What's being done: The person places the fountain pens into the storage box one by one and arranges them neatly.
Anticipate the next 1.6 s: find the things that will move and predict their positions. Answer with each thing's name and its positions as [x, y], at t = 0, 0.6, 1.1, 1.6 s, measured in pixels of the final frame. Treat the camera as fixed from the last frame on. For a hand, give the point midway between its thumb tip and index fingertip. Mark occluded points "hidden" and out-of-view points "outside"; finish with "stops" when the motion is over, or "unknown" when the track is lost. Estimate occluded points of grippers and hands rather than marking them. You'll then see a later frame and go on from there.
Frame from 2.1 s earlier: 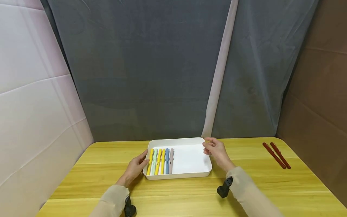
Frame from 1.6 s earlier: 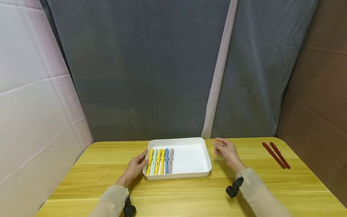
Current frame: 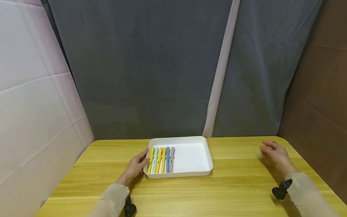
right hand: [252, 144] [264, 145] [268, 146] unknown

